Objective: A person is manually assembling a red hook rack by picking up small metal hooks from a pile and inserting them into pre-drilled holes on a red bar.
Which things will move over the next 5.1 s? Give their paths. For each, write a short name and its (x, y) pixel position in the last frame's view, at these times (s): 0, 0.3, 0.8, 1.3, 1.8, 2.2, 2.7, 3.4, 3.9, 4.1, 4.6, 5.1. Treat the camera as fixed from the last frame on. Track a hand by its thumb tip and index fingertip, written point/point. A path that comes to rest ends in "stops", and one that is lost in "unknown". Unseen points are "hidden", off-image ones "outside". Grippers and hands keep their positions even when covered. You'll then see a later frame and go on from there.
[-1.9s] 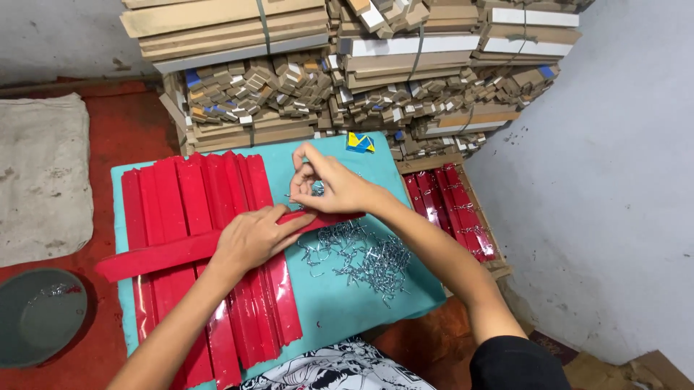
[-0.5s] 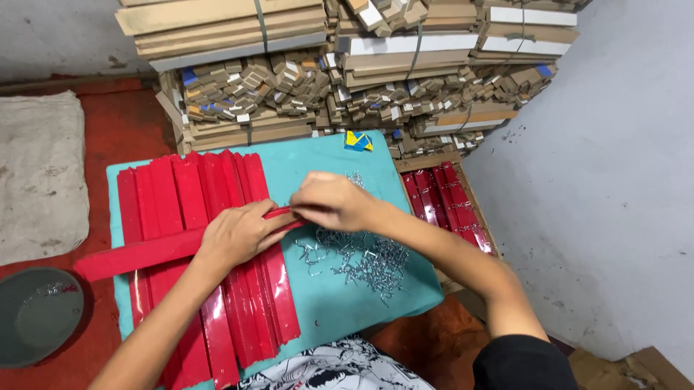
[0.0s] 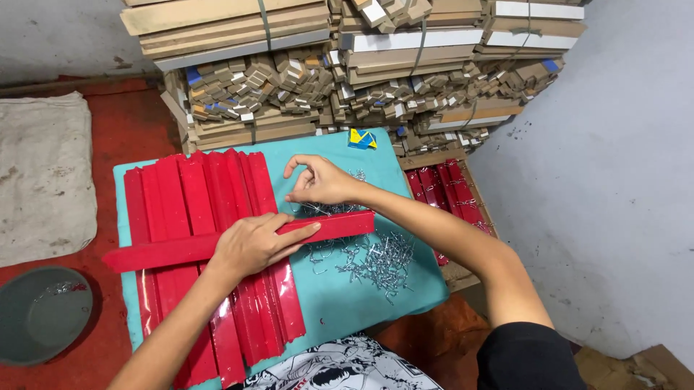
red bar: (241, 241) (231, 242) (228, 237) (231, 244) (234, 235) (231, 238) (217, 251) (235, 246) (242, 235) (245, 235) (248, 225) (239, 218)
metal screw hook: (307, 208) (316, 201) (333, 189) (320, 194) (309, 198) (329, 195) hidden hidden (305, 213) (310, 211) (318, 205) hidden
left hand: (299, 244)/(313, 229) (292, 242)/(305, 225) (284, 233)/(294, 217) (294, 242)/(300, 231) (290, 240)/(303, 223) (284, 239)/(293, 223) (281, 244)/(290, 229) (294, 247)/(306, 233) (297, 246)/(287, 236) (299, 244)/(287, 236) (302, 235)/(295, 222) (298, 220)/(287, 210)
right hand: (287, 202)/(284, 180) (320, 177)/(320, 172) (342, 182)/(352, 168) (287, 219)/(290, 209) (305, 181)/(307, 162) (339, 188)/(352, 165) (316, 225)/(308, 229) (279, 218)/(273, 199) (284, 216)/(285, 216) (288, 212)/(274, 209) (311, 190)/(307, 200) (338, 175)/(334, 173)

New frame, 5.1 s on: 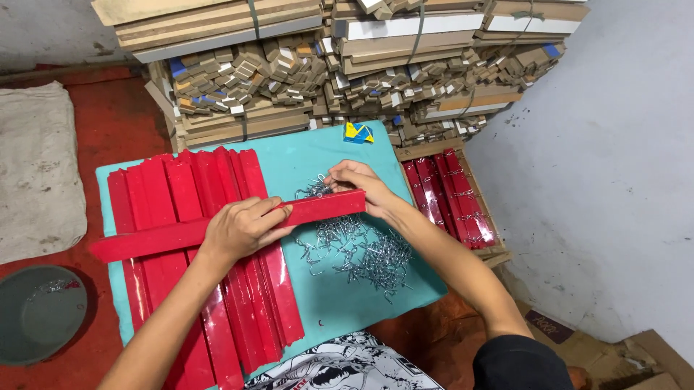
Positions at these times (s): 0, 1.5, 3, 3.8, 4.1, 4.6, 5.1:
red bar: (230, 226) (231, 223) (358, 207) (349, 206) (340, 213) (325, 223) (324, 216)
left hand: (292, 226)/(281, 217) (302, 214)/(302, 219) (306, 238)/(278, 204) (284, 225)/(255, 216) (279, 234)/(254, 228) (263, 244)/(235, 239) (268, 241)/(239, 232)
right hand: (334, 176)/(330, 174) (377, 164)/(375, 158) (449, 179)/(448, 171) (458, 189)/(455, 182) (444, 190)/(444, 183) (426, 201)/(427, 192) (420, 191)/(417, 184)

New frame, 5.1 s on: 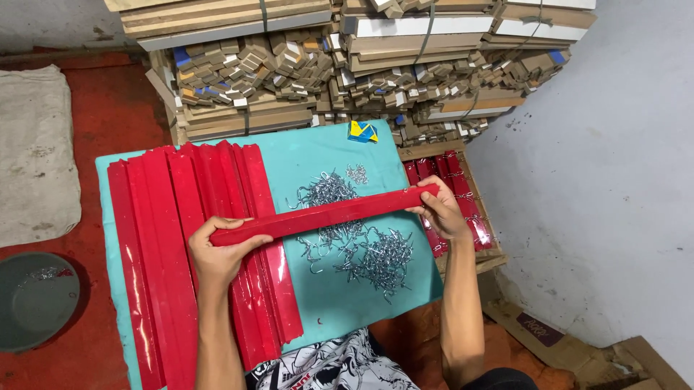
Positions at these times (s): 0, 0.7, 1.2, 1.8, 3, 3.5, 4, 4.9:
red bar: (326, 214) (328, 208) (313, 220) (313, 230) (316, 212) (323, 203) (324, 201) (326, 184)
small metal screw eye: hidden hidden hidden (362, 166) (340, 157) (273, 198) (266, 196) (267, 188)
left hand: (270, 238)/(242, 227) (259, 231)/(227, 234) (245, 239)/(211, 240) (254, 243)/(223, 243) (265, 223)/(230, 222) (267, 213)/(232, 212) (274, 210)/(238, 209) (265, 195)/(225, 199)
right hand: (423, 193)/(420, 186) (444, 176)/(432, 167) (399, 153)/(392, 155) (363, 168)/(360, 166) (343, 159)/(337, 158) (274, 196)/(268, 195) (267, 196)/(262, 194) (270, 186)/(272, 188)

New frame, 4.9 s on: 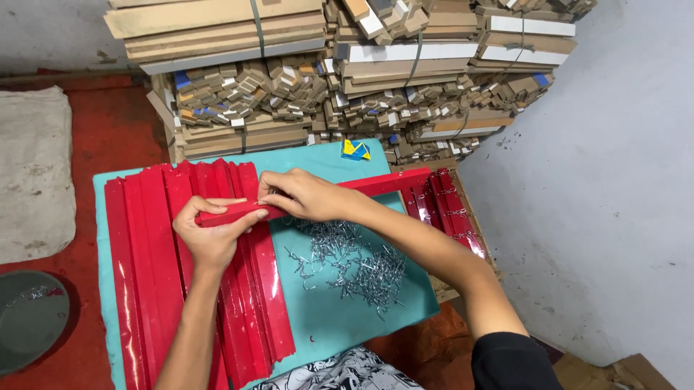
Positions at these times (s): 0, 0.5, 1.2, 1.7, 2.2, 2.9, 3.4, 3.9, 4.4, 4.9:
red bar: (317, 198) (320, 198) (332, 204) (337, 202) (340, 208) (335, 201) (327, 197) (343, 207) (339, 204) (343, 190)
small metal screw eye: (259, 203) hidden hidden (272, 203) (273, 204) (268, 207) (273, 205) (278, 203) (274, 203) hidden
left hand: (257, 209)/(218, 213) (266, 211)/(229, 215) (285, 214)/(250, 219) (285, 214)/(247, 217) (287, 218)/(246, 220) (283, 212)/(244, 218) (282, 208)/(248, 218) (290, 213)/(251, 213) (287, 211)/(246, 212) (288, 197)/(252, 201)
right hand: (262, 201)/(264, 203) (277, 204)/(264, 201) (279, 199)/(283, 205) (279, 203)/(287, 208) (275, 196)/(257, 202) (275, 203)/(279, 208) (273, 205)/(279, 207) (283, 190)/(273, 203) (277, 200)/(279, 206) (282, 191)/(287, 193)

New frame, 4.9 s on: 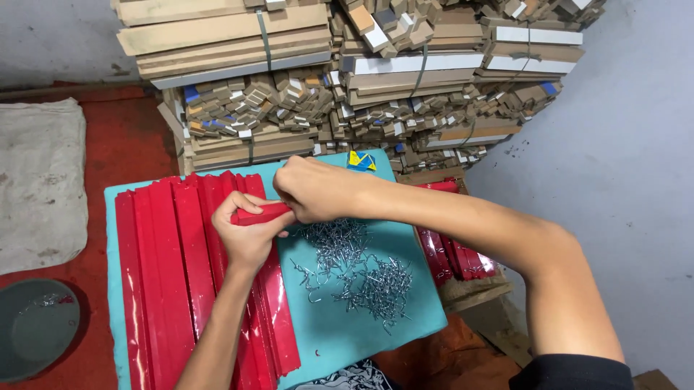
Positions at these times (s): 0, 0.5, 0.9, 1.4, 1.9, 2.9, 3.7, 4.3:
red bar: (349, 203) (344, 202) (345, 211) (336, 209) (336, 213) (333, 207) (342, 220) (340, 222)
left hand: (294, 210)/(258, 214) (291, 209)/(252, 212) (287, 218)/(251, 219) (276, 218)/(234, 222) (277, 219)/(236, 223) (278, 219)/(239, 226) (281, 225)/(236, 231) (288, 226)/(243, 232)
right hand: (289, 204)/(293, 206) (277, 204)/(286, 207) (279, 208)/(293, 214) (288, 228)/(291, 222) (276, 204)/(258, 202) (272, 217)/(276, 217) (276, 216)/(261, 218) (276, 220)/(284, 224)

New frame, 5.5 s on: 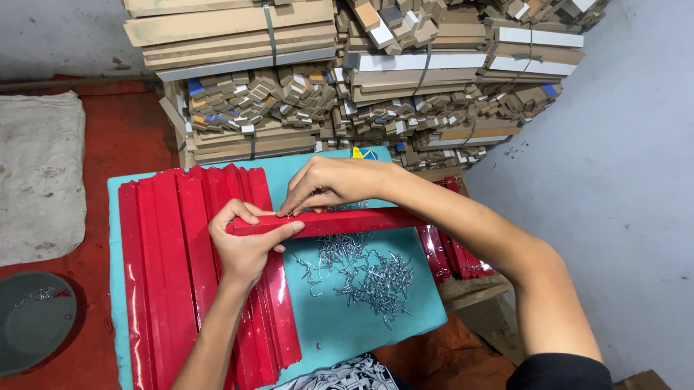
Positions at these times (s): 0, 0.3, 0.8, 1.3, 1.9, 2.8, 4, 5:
red bar: (352, 221) (350, 218) (352, 210) (350, 218) (356, 212) (351, 221) (356, 235) (354, 234)
left hand: (298, 224)/(257, 223) (297, 219)/(258, 219) (295, 216)/(263, 222) (295, 223)/(254, 222) (299, 221)/(263, 223) (293, 225)/(253, 223) (297, 239)/(258, 235) (294, 236)/(255, 232)
right hand: (292, 212)/(276, 216) (294, 211)/(292, 217) (294, 212)/(298, 212) (297, 204)/(287, 207) (297, 217)/(311, 218) (300, 210)/(291, 208) (288, 232)/(308, 227) (286, 229)/(310, 225)

